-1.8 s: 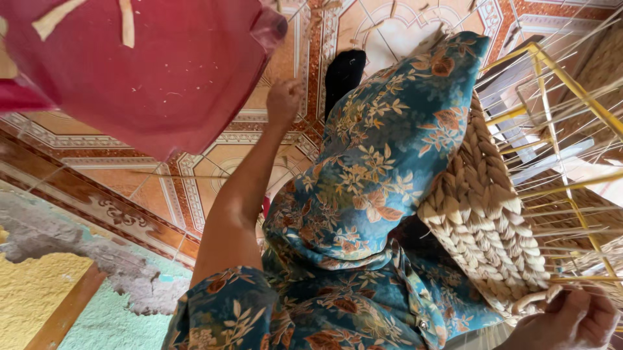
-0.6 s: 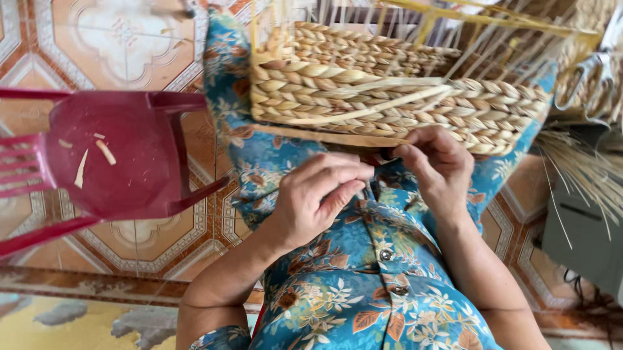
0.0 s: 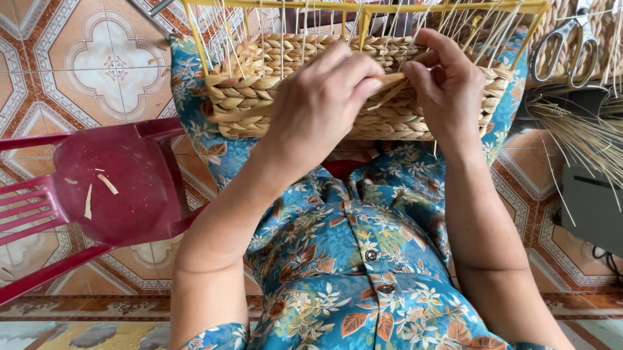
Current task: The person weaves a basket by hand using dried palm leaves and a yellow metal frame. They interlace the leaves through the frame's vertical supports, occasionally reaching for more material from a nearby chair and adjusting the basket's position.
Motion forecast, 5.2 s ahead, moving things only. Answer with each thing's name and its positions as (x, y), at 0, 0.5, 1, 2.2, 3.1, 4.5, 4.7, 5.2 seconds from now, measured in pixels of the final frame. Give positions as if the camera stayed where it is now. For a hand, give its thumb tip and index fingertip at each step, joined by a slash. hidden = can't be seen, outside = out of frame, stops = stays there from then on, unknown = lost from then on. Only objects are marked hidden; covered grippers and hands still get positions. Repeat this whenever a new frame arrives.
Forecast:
short tan dried leaf strip: (302, 99) (335, 88) hidden (290, 70) (309, 46) (269, 56) (282, 57) (347, 41)
left hand: (375, 85)/(367, 80) (394, 81)/(385, 77) (393, 89)/(383, 81) (370, 63)/(367, 57) (351, 75)/(340, 41) (345, 54)/(346, 46) (359, 87)/(345, 76) (354, 95)/(348, 82)
right hand: (413, 61)/(417, 43) (417, 89)/(427, 89) (411, 99)/(422, 94) (381, 80)/(384, 64) (380, 67)/(373, 68) (362, 77)/(364, 72) (368, 71)/(371, 67) (372, 66)/(383, 55)

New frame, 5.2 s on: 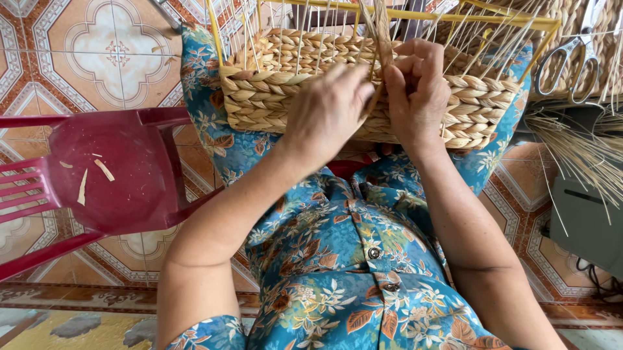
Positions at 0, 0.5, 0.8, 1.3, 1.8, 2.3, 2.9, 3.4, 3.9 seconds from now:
woven basket with yellow metal frame: (374, 82) (374, 82) (373, 84) (372, 84) (371, 83) (373, 84) (375, 83) (372, 78) (360, 66)
short tan dried leaf strip: (375, 34) (340, 138) (343, 142) (342, 138) (349, 81) (355, 32) (334, 68) (312, 69) (314, 59)
left hand: (371, 93)/(365, 79) (366, 54)/(373, 34) (336, 61)/(341, 64) (296, 83)/(298, 69) (344, 79)/(333, 75) (347, 68)/(351, 59) (337, 78)/(327, 55) (263, 75)/(263, 54) outside
right hand: (392, 65)/(405, 55) (376, 70)/(381, 76) (381, 74)/(384, 62) (452, 58)/(446, 55) (379, 80)/(373, 64) (364, 66)/(367, 57) (362, 68)/(358, 67) (378, 74)/(380, 59) (397, 89)/(390, 90)

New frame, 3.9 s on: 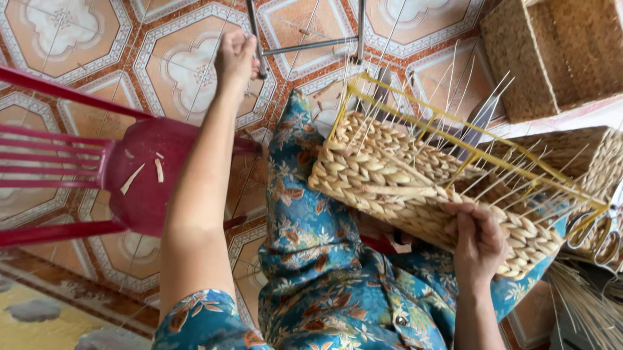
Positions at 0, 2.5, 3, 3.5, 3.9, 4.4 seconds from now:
woven basket with yellow metal frame: (443, 185) (444, 169) (447, 185) (449, 195) (445, 207) (445, 207)
long pale dried leaf strip: hidden hidden hidden outside (460, 200) (400, 175)
right hand: (465, 211)/(459, 210) (459, 205)/(456, 204) (458, 219)/(452, 214) (470, 230)/(464, 220) (571, 227)/(546, 209) (579, 250)/(567, 246)

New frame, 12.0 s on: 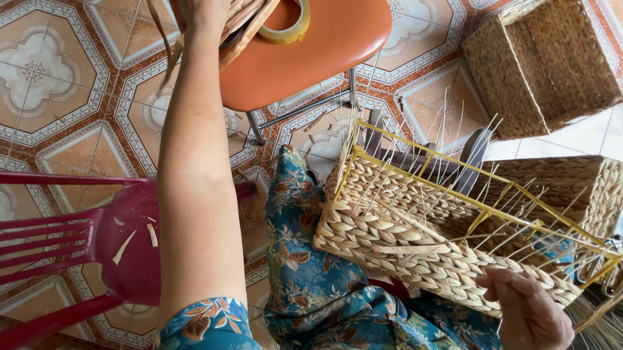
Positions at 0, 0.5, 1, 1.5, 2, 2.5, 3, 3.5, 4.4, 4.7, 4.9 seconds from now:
woven basket with yellow metal frame: (453, 228) (450, 236) (450, 236) (450, 236) (450, 236) (451, 249) (436, 243) (428, 255) (443, 255) (438, 255) (438, 255)
long golden-brown dried leaf strip: hidden hidden hidden outside outside (291, 322) (297, 302) (311, 281) (325, 296) (303, 289) (292, 291)
right hand: (505, 283)/(505, 276) (512, 296)/(516, 287) (525, 324)/(526, 320) outside outside (484, 319)/(479, 309) (585, 321)/(598, 306) (569, 310)/(573, 290) (455, 271)/(468, 275) (457, 291)/(467, 298) (456, 298)/(469, 303)

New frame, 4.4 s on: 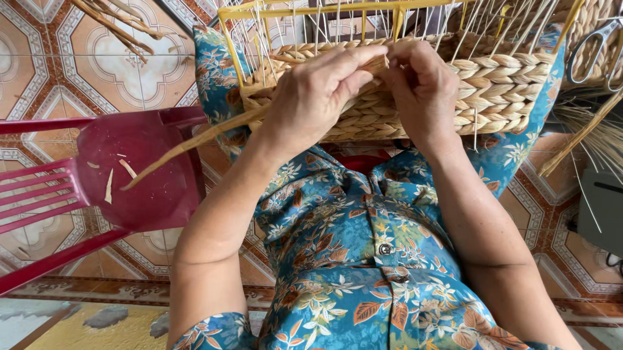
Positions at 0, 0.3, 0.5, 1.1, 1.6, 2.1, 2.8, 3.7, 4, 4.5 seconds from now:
long golden-brown dried leaf strip: (238, 121) (214, 119) (203, 123) (176, 114) (224, 152) (224, 151) (227, 157) (196, 141) (185, 134) (176, 127)
left hand: (370, 77)/(374, 59) (371, 84)/(371, 70) (373, 87)/(369, 78) (373, 83)/(365, 78) (364, 109)/(348, 86) (351, 87)/(351, 79) (354, 98)/(344, 83) (365, 74)/(353, 72) (371, 79)/(359, 81) (372, 81)/(361, 80)
right hand: (382, 64)/(393, 59) (390, 88)/(397, 86) (389, 94)/(399, 90) (383, 101)/(393, 98) (380, 53)/(386, 59) (387, 54)/(389, 57) (382, 56)/(398, 35) (395, 84)/(402, 84) (394, 94)/(403, 93) (392, 96)/(400, 96)

